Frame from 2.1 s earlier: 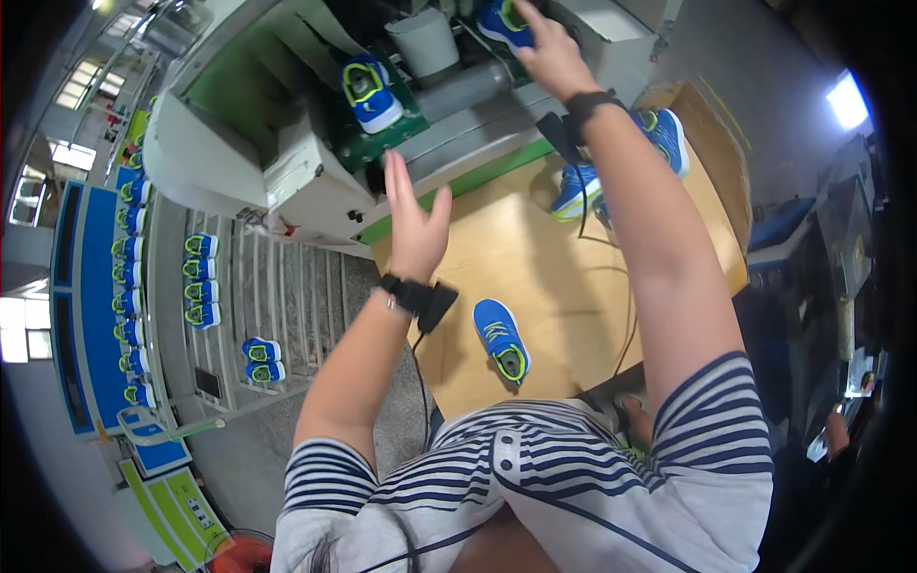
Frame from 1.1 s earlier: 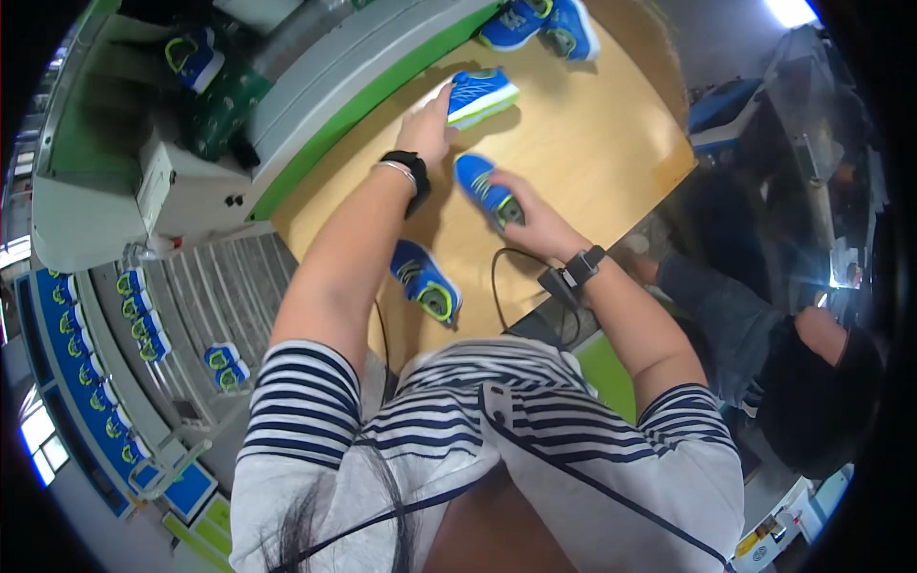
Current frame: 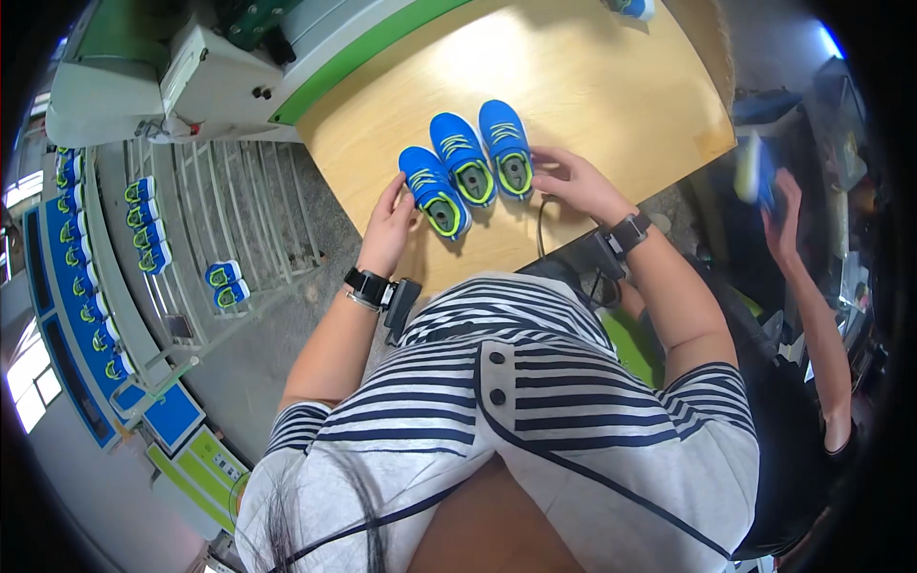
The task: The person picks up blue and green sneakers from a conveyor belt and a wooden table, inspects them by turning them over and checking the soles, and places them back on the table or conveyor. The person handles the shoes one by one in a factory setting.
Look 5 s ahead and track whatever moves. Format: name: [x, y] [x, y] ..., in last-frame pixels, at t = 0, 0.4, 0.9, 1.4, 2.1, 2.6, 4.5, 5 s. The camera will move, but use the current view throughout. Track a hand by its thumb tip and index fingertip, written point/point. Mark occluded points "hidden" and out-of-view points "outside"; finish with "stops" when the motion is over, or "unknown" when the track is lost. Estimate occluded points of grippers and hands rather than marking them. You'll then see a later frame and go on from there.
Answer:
blue and green sneaker: outside outside outside outside outside [571, 29] outside hidden
blue and green sneaker: [630, 7] [630, 7] [630, 7] outside [537, 112] [537, 112] outside outside
blue and green sneaker: hidden [535, 13] [496, 16] [464, 70] [386, 93] [386, 89] [368, 87] [368, 87]
left hand: [412, 194]/[405, 176] [408, 204]/[401, 176] [401, 191]/[392, 169] [464, 103]/[441, 52] [403, 104]/[363, 96] [405, 93]/[361, 87] outside [430, 30]/outside
right hand: [533, 183]/[530, 155] [595, 141]/[607, 130] [524, 46]/[527, 11] [606, 1]/outside outside [588, 25]/[581, 15] outside [569, 93]/[597, 59]

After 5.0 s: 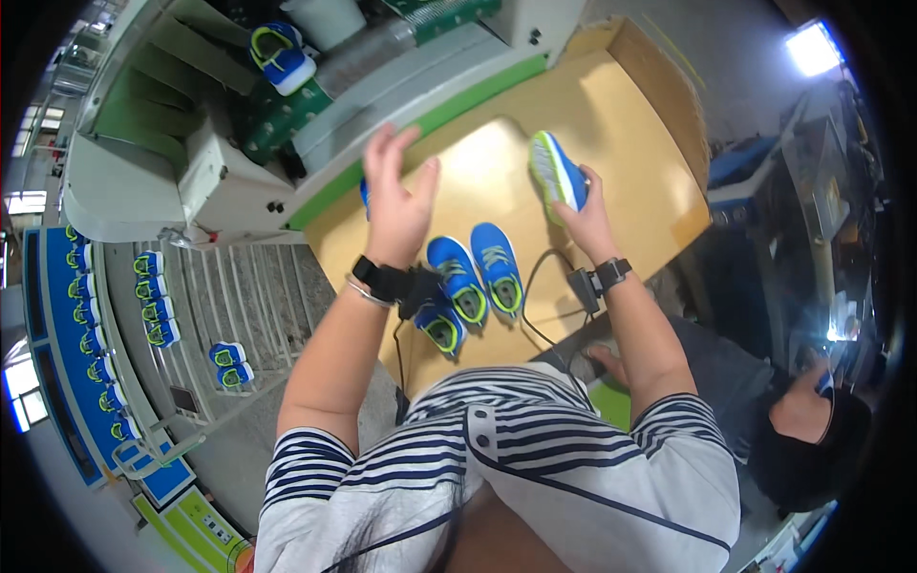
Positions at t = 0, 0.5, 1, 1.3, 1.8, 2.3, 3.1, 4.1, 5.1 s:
blue and green sneaker: [497, 269] [497, 269] [497, 269] [497, 269] [520, 257] hidden hidden hidden hidden
blue and green sneaker: [367, 193] [367, 193] [367, 193] [367, 193] [367, 193] [367, 193] [367, 193] [367, 193] [393, 212]
blue and green sneaker: [559, 175] [479, 298] [464, 318] [408, 298] [284, 228] [279, 86] hidden hidden hidden
blue and green sneaker: hidden hidden hidden [453, 198] [453, 198] [453, 198] [510, 259] [346, 266] [341, 279]
blue and green sneaker: hidden hidden hidden hidden hidden hidden hidden [528, 152] [274, 79]
left hand: [435, 162]/[411, 125] [465, 291]/[425, 211] [436, 290]/[400, 230] [417, 293]/[374, 242] [301, 226]/[272, 194] [267, 53]/[239, 65] [459, 312]/[430, 227] [376, 283]/[330, 273] [284, 59]/[253, 56]
right hand: [556, 204]/[582, 167] [506, 301]/[517, 231] [485, 324]/[506, 247] [479, 333]/[466, 291] [546, 256]/[540, 214] [428, 12]/outside [572, 211]/[545, 217] [544, 204]/[570, 170] [401, 228]/[384, 188]

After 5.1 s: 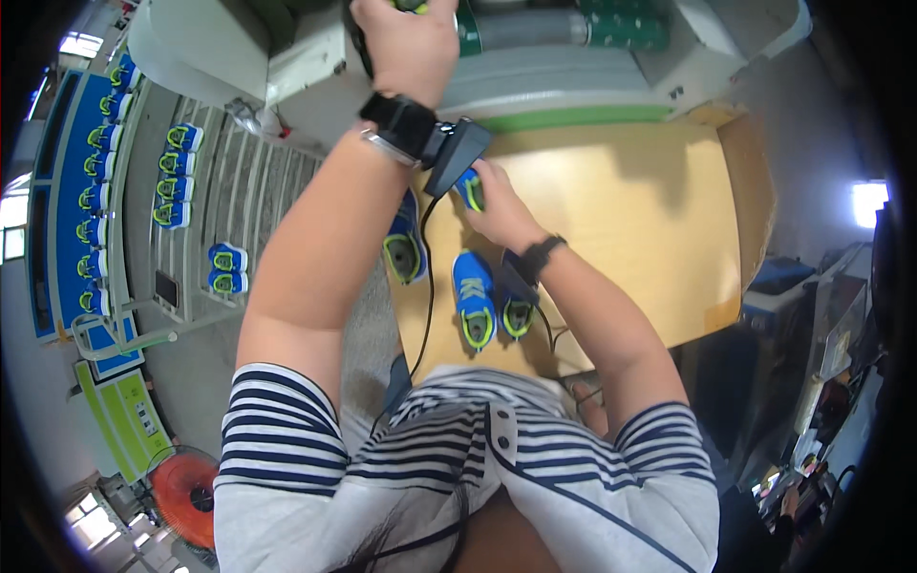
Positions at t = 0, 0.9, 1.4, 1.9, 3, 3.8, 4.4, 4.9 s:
blue and green sneaker: [470, 189] [528, 47] outside outside hidden hidden hidden hidden
blue and green sneaker: [405, 241] [405, 241] [395, 229] [435, 224] [435, 569] [352, 407] [202, 310] [232, 295]
blue and green sneaker: [408, 6] outside outside outside hidden hidden hidden hidden
left hand: outside [374, 269]/[353, 241] [398, 222]/[370, 189] [438, 212]/[448, 184] [430, 544]/[448, 536] [334, 406]/[347, 369] [265, 322]/[243, 278] [253, 281]/[256, 280]
right hand: [470, 207]/[470, 162] [552, 248]/[551, 198] [485, 301]/[513, 263] [487, 400]/[533, 385] [421, 551]/[447, 557] [374, 422]/[391, 384] [245, 353]/[222, 287] [349, 322]/[352, 294]

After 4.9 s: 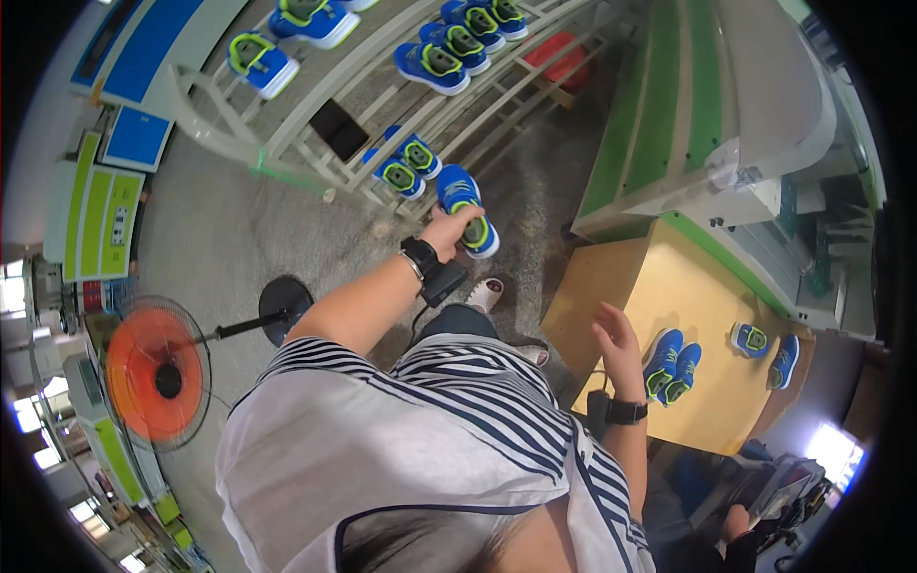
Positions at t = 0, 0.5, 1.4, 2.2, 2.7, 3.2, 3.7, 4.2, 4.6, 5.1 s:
blue and green sneaker: [467, 211] [458, 128] [470, 104] stops
blue and green sneaker: [414, 152] [414, 152] [435, 161] [461, 123] [444, 115] [452, 117] stops
blue and green sneaker: [748, 340] [748, 340] [748, 340] [748, 340] [748, 340] [748, 340] [748, 340] [748, 340] [753, 313] [736, 299]
blue and green sneaker: [784, 361] [784, 361] [784, 361] [784, 361] [784, 361] [784, 361] [784, 361] [784, 361] [774, 363] [738, 370]
blue and green sneaker: hidden hidden hidden hidden hidden [768, 357] [759, 345] [708, 352] stops
left hand: [480, 209]/[457, 202] [467, 111]/[437, 127] [427, 172]/[418, 149] [462, 111]/[444, 104] [436, 121]/[427, 132] [490, 225]/[489, 215] [556, 296]/[553, 283] [710, 309]/[712, 290] [738, 322]/[744, 292] [722, 305]/[725, 275]
right hand: [591, 329]/[599, 306] [581, 385]/[588, 373] [583, 381]/[588, 371] [569, 431]/[571, 427] [565, 440]/[569, 438] [640, 432]/[642, 429] [763, 342]/[749, 351] [749, 374]/[756, 369] [765, 372]/[786, 367] [719, 387]/[738, 377]

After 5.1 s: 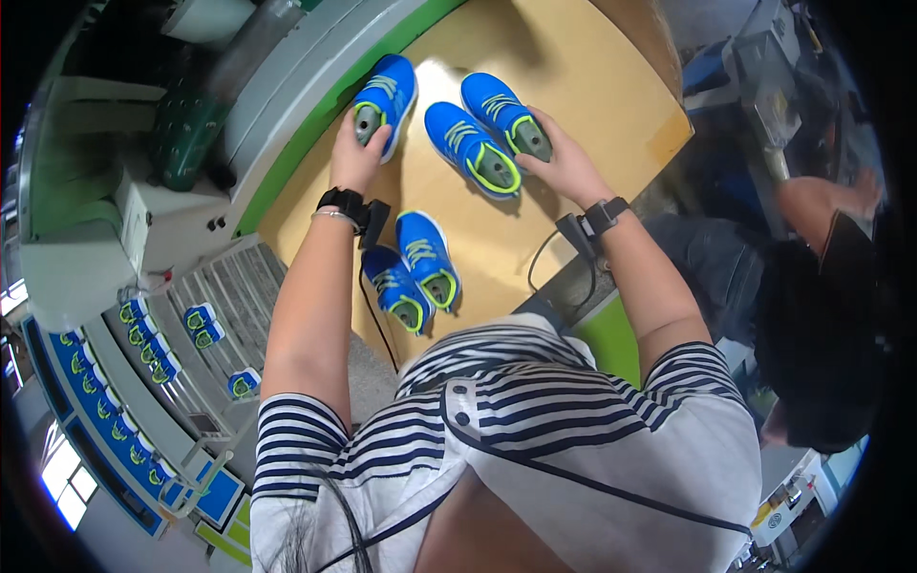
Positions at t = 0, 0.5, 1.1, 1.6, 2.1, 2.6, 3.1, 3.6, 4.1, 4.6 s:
blue and green sneaker: [396, 288] [396, 288] [404, 286] [388, 286] [403, 320] stops
blue and green sneaker: [427, 259] [427, 259] [427, 259] [436, 286] [432, 299] stops
blue and green sneaker: [383, 105] [340, 161] stops
blue and green sneaker: [506, 116] [494, 162] [494, 161] [492, 169] [492, 169] [492, 169] [492, 169] [492, 169] [492, 169] [489, 148]
blue and green sneaker: [471, 149] [471, 149] [471, 149] [471, 149] [471, 149] [471, 149] [471, 149] [471, 149] [471, 149] [447, 175]
blue and green sneaker: hidden hidden [570, 9] [570, 9] outside [627, 324] [585, 480] [579, 480] [412, 424] [323, 287]
left hand: [389, 128]/[356, 109] [342, 201]/[298, 188] [387, 253]/[386, 232] [448, 311]/[431, 270] [440, 323]/[435, 280] [423, 301]/[418, 258] [427, 265]/[426, 229] [435, 293]/[430, 255] [443, 377]/[399, 305] [345, 282]/[303, 271]
right hand: [520, 158]/[530, 107] [492, 213]/[517, 158] [488, 212]/[518, 158] [571, 98]/[580, 76] [530, 21]/[525, 9] [581, 280]/[598, 256] [580, 432]/[598, 422] [585, 429]/[603, 416] [445, 320]/[457, 277] [440, 206]/[469, 147]

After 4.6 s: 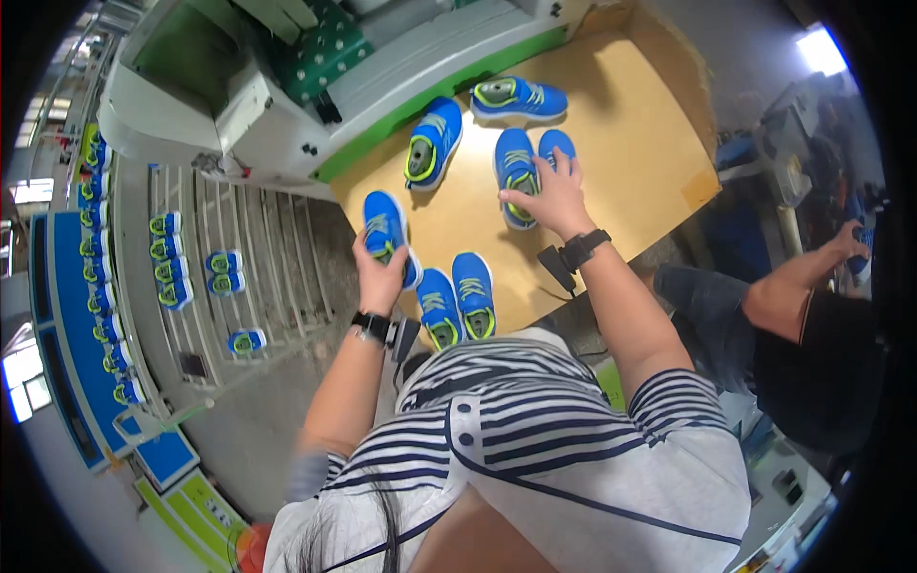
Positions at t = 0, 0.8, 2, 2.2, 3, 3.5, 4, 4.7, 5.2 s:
blue and green sneaker: [559, 160] [569, 194] [574, 189] [574, 195] [556, 178] [588, 169] [388, 279] [252, 217] hidden
blue and green sneaker: [517, 178] [529, 217] [523, 207] [532, 216] [536, 207] [575, 192] [404, 292] [269, 236] hidden
blue and green sneaker: [388, 236] [396, 226] [384, 215] [386, 215] [363, 241] [347, 246] [235, 349] [287, 440] [333, 448]
blue and green sneaker: [519, 99] [519, 99] [420, 209] [421, 217] [435, 196] [438, 200] [290, 284] [288, 433] [336, 440]
left hand: [402, 246]/[363, 227] [405, 262]/[382, 222] [434, 251]/[392, 213] [429, 248]/[400, 231] [453, 243]/[409, 218] [411, 226]/[401, 213] [261, 324]/[282, 308] [311, 449]/[316, 444] [368, 472]/[358, 466]
right hand: [509, 197]/[542, 158] [550, 181]/[561, 146] [534, 245]/[544, 216] [539, 245]/[567, 205] [535, 231]/[558, 191] [569, 218]/[607, 183] [403, 339]/[419, 284] [265, 249]/[266, 216] [241, 221]/[229, 206]

